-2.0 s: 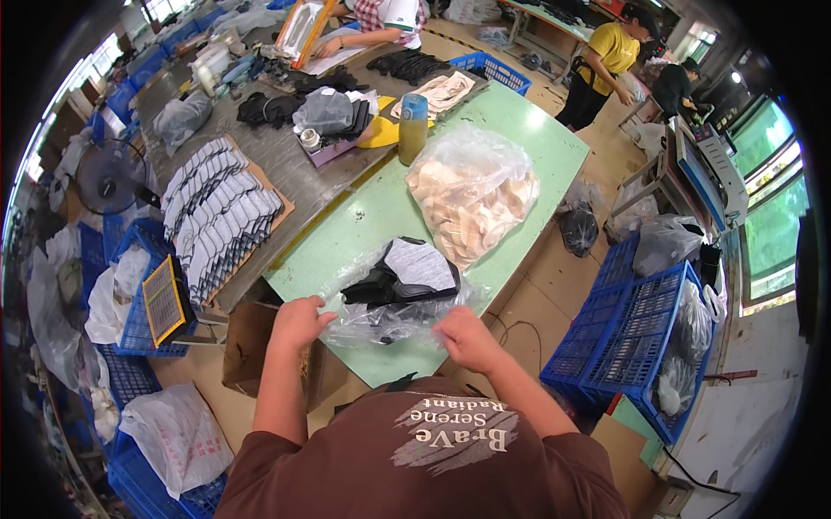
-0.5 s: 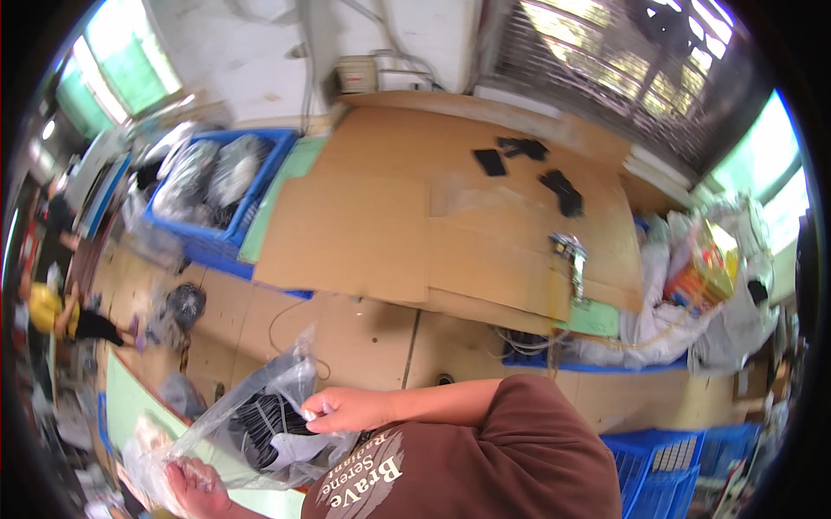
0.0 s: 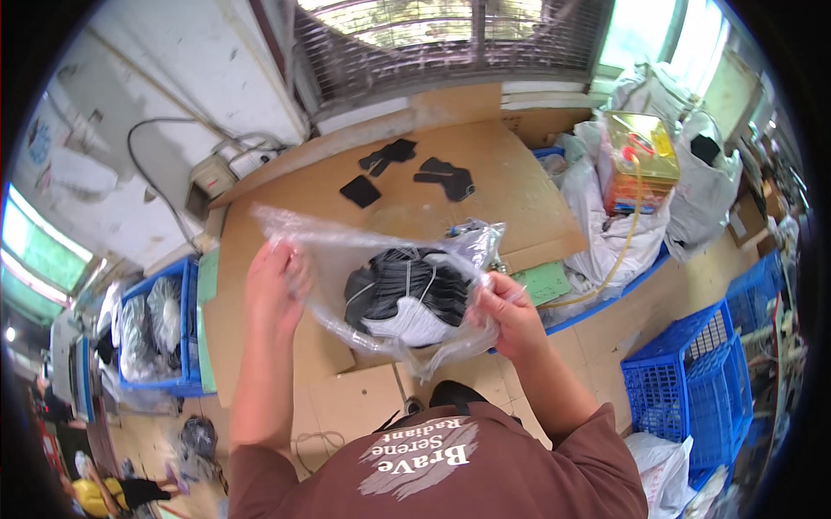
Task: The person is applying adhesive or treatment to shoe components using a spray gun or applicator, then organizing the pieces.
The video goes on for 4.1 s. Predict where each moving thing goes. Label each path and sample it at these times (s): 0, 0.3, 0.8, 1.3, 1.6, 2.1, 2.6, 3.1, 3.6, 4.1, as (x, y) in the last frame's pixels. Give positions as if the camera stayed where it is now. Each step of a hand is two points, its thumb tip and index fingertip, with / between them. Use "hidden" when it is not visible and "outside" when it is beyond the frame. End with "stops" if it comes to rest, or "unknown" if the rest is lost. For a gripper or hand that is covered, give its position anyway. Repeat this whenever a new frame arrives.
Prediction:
clear plastic bag of dark fabric pieces: (396, 292) (468, 199) (484, 164) (474, 147) (481, 142) stops
stack of grey and black fabric pieces: (409, 298) (473, 215) (478, 181) (467, 182) (490, 193) (520, 205) (427, 326) (393, 311) (389, 308) (390, 328)
rubber band: hidden hidden hidden hidden hidden hidden (412, 320) (396, 313) (384, 308) (348, 310)
left hand: (288, 247)/(293, 256) (417, 109)/(418, 121) (433, 129)/(437, 136) (431, 154)/(420, 138) (403, 242)/(398, 229) (466, 238)/(468, 228) (404, 326)/(403, 321) (382, 343)/(381, 335) (385, 314)/(380, 317) (324, 302)/(331, 305)
right hand: (481, 296)/(483, 301) (531, 205)/(531, 211) (504, 230)/(507, 226) (459, 211)/(477, 173) (483, 207)/(508, 177) (546, 217)/(529, 203) (446, 311)/(418, 292) (387, 337)/(375, 287) (394, 339)/(394, 282) (419, 345)/(391, 300)

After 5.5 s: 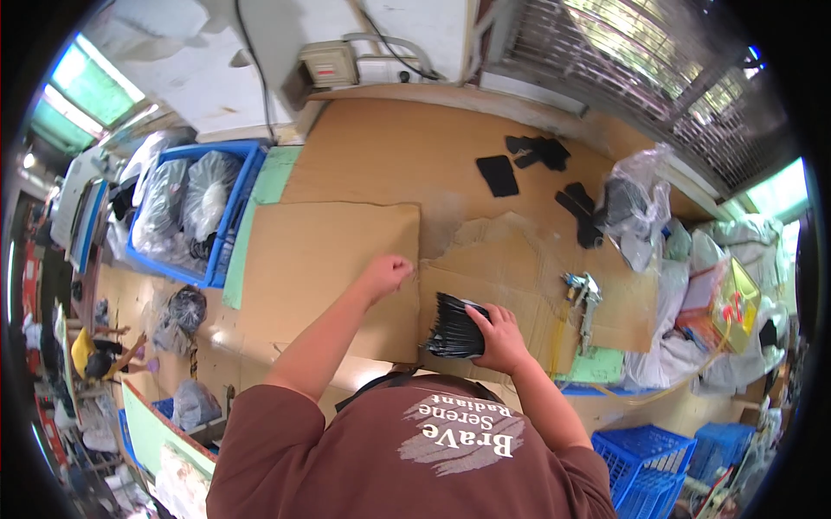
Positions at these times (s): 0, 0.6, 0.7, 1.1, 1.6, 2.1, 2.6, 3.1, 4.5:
stack of grey and black fabric pieces: (457, 327) (462, 308) (459, 307) (464, 311) (453, 317) (449, 348) (469, 334) (473, 317) (483, 314)
rubber band: hidden (322, 363) (316, 371) (319, 337) (324, 294) (331, 252) stops
left hand: (409, 268)/(410, 276) (325, 362)/(325, 361) (317, 366)/(317, 365) (312, 308)/(313, 308) (393, 271)/(392, 280) (457, 304)/(448, 320) (453, 327)/(467, 322) (445, 314)/(463, 304) (483, 312)/(485, 295)
right hand: (476, 358)/(467, 311) (487, 331)/(471, 279) (482, 330)/(465, 279) (485, 338)/(473, 285) (471, 347)/(462, 300) (472, 364)/(444, 358) (491, 349)/(468, 348) (503, 329)/(499, 313) (548, 330)/(552, 325)

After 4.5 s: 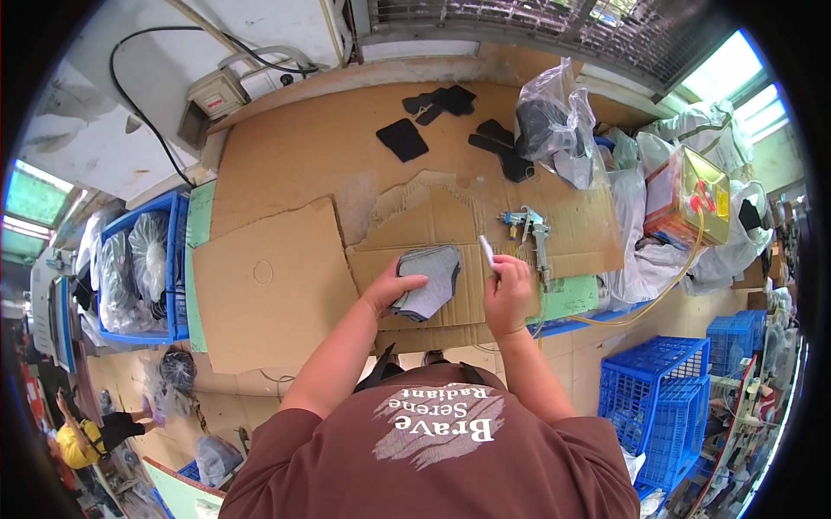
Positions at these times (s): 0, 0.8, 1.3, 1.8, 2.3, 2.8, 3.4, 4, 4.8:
stack of grey and black fabric pieces: (426, 282) (426, 280) (426, 281) (427, 282) (425, 284) (422, 284) (431, 296) stops
square cardboard sheet: (273, 285) (273, 285) (273, 285) (273, 285) (273, 285) (273, 285) (273, 285) (273, 285) (304, 308)
left hand: (423, 279)/(424, 262) (400, 275)/(389, 266) (405, 271)/(397, 262) (420, 267)/(387, 251) (409, 259)/(422, 251) (404, 248)/(404, 242) (396, 282)/(413, 279) (300, 356)/(299, 356) (350, 375)/(351, 374)
right hand: (494, 276)/(494, 271) (457, 270)/(466, 259) (444, 304)/(446, 306) (433, 267)/(464, 248) (453, 253)/(454, 260) (441, 260)/(460, 257) (440, 274)/(453, 261) (540, 252)/(552, 238) (530, 253)/(526, 249)

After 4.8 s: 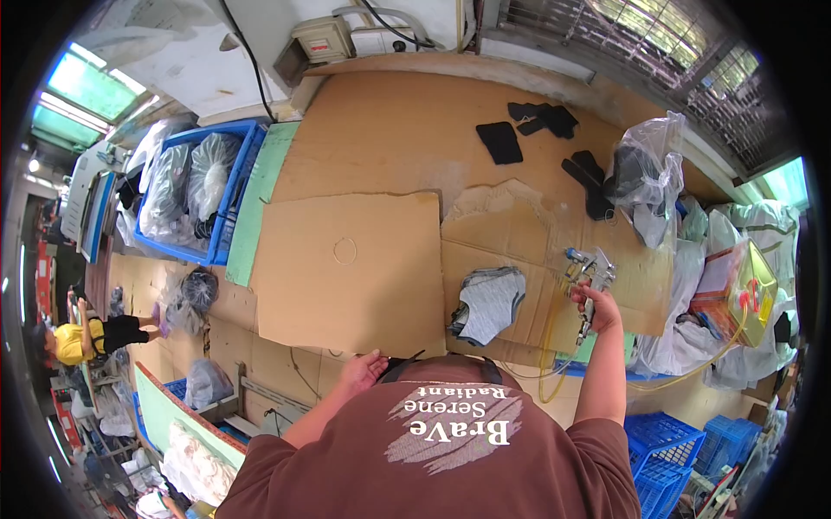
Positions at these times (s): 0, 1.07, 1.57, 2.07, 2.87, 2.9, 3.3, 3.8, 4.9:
metal spray gun: (593, 272) (595, 318) (545, 328) (523, 325) (515, 326) (516, 326) (540, 324) (543, 329) (509, 321)
grey fabric shoe piece: hidden (489, 299) (489, 299) (489, 299) (489, 299) (489, 299) (490, 300) (434, 236) (434, 209)
left hand: (373, 350)/(375, 350) (471, 289)/(469, 281) (472, 283)/(471, 277) (471, 282)/(471, 277) (472, 282)/(472, 277) (472, 282)/(472, 277) (471, 281)/(471, 277) (408, 221)/(412, 219) (471, 295)/(470, 279)
right hand: (582, 290)/(579, 284) (583, 341)/(580, 325) (528, 348)/(525, 337) (513, 348)/(510, 338) (503, 348)/(504, 339) (503, 348)/(504, 339) (523, 348)/(525, 336) (529, 356)/(526, 335) (502, 344)/(502, 338)

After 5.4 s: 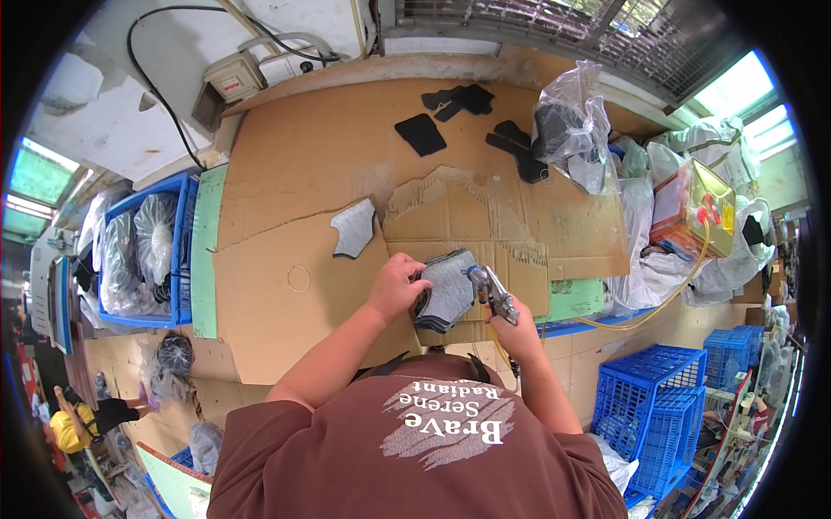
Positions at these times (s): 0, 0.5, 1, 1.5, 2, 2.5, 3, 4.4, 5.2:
metal spray gun: (495, 293) (492, 300) (474, 311) (468, 306) (487, 301) (500, 298) (477, 306) (502, 300) (466, 311)
grey fabric shoe piece: (445, 287) (363, 241) (356, 222) stops
grey fabric shoe piece: hidden (446, 289) (446, 289) (446, 289) (445, 289) (412, 262) (360, 236) stops
grey fabric shoe piece: hidden hidden hidden hidden hidden (446, 292) (446, 292) (419, 272) (359, 244)
left hand: (427, 287)/(423, 272) (343, 230)/(345, 229) (429, 319)/(415, 313) (428, 316)/(417, 315) (429, 317)/(416, 315) (388, 280)/(383, 286) (345, 253)/(339, 255) (401, 288)/(390, 292) (427, 320)/(413, 316)
right hand: (491, 317)/(487, 309) (490, 328)/(482, 314) (484, 340)/(470, 321) (470, 329)/(468, 324) (484, 325)/(480, 317) (498, 326)/(490, 312) (483, 335)/(469, 313) (497, 327)/(490, 312) (471, 334)/(465, 327)

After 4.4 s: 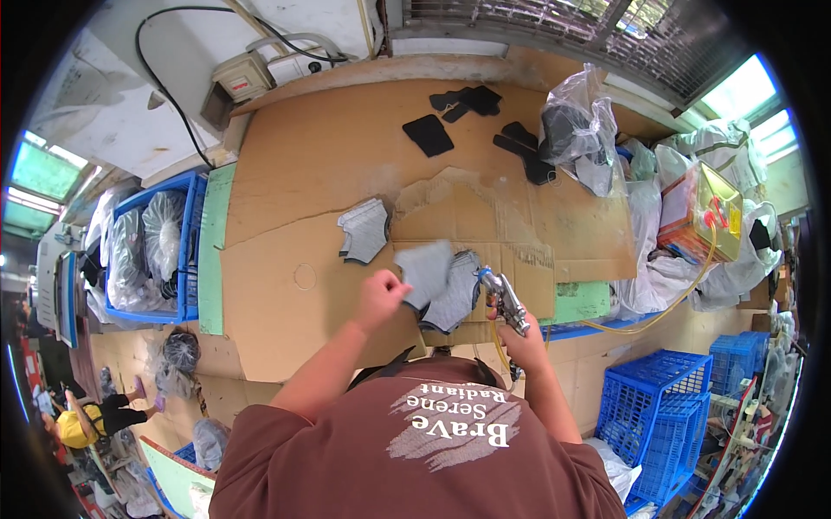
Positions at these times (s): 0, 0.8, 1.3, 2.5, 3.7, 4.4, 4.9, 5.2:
metal spray gun: (506, 301) (470, 311) (476, 310) (464, 308) (489, 299) (465, 307) (469, 309) (472, 307)
grey fabric shoe piece: (423, 271) (363, 242) stops
grey fabric shoe piece: (453, 295) (453, 295) (448, 287) (366, 251) stops
grey fabric shoe piece: hidden hidden hidden (449, 288) (375, 269) (369, 262) stops
grey fabric shoe piece: hidden hidden hidden hidden (447, 289) (394, 275) (390, 270) (377, 276)
left hand: (405, 288)/(394, 292) (431, 320)/(418, 316) (431, 319)/(417, 317) (437, 318)/(421, 315) (367, 284)/(362, 287) (406, 306)/(387, 302) (380, 298)/(372, 299) (362, 291)/(350, 291)
right hand: (501, 328)/(494, 312) (474, 335)/(469, 327) (478, 332)/(473, 323) (470, 331)/(469, 323) (493, 325)/(484, 312) (471, 330)/(466, 321) stops

